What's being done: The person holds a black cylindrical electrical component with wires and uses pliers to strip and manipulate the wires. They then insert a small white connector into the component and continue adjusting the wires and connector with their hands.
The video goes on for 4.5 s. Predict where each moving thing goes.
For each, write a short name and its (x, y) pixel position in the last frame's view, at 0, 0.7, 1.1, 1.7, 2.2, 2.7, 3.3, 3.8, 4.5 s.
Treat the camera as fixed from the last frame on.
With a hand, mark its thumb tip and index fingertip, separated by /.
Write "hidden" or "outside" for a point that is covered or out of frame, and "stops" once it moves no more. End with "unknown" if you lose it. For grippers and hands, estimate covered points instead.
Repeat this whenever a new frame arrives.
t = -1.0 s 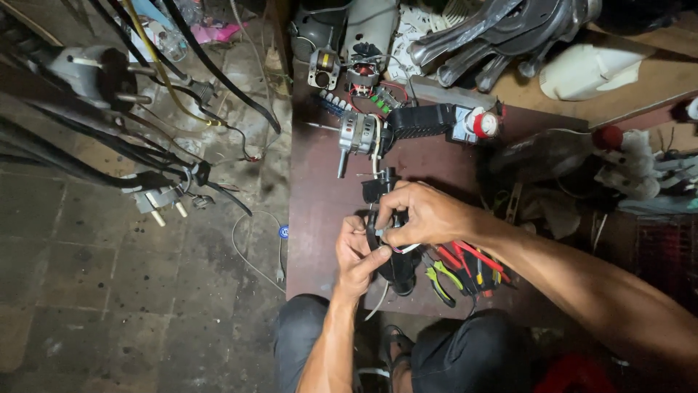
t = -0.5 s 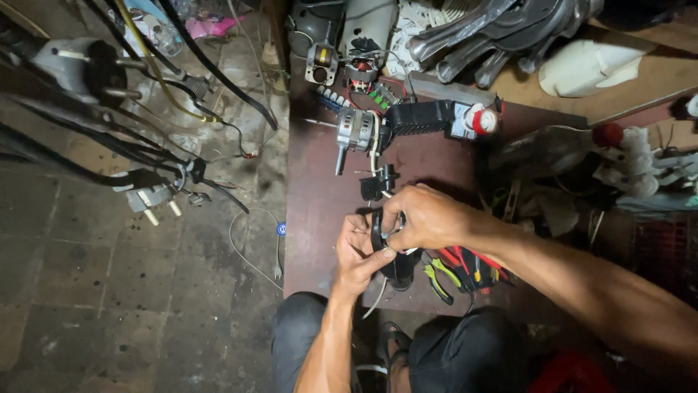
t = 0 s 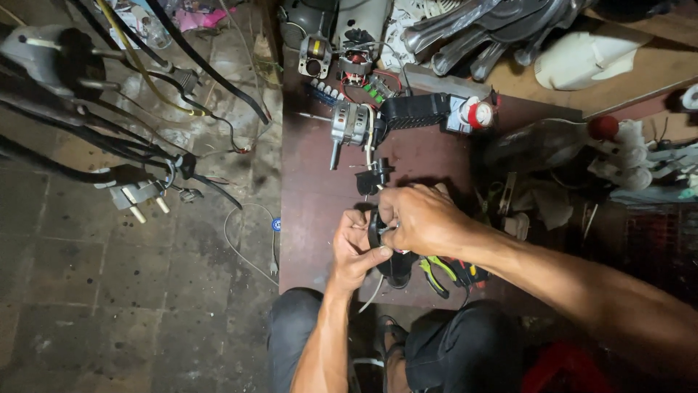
black plastic fan switch housing with wires: (388, 250) (386, 252) (384, 252) (392, 259) (388, 256) (387, 255) (386, 257) (386, 258) (382, 264)
right hand: (386, 242)/(387, 226) (388, 242)/(394, 234) (382, 237)/(391, 233) (388, 241)/(397, 234) (380, 235)/(391, 228) (383, 239)/(388, 233) (388, 244)/(393, 234) (386, 245)/(394, 233) (387, 245)/(404, 230)

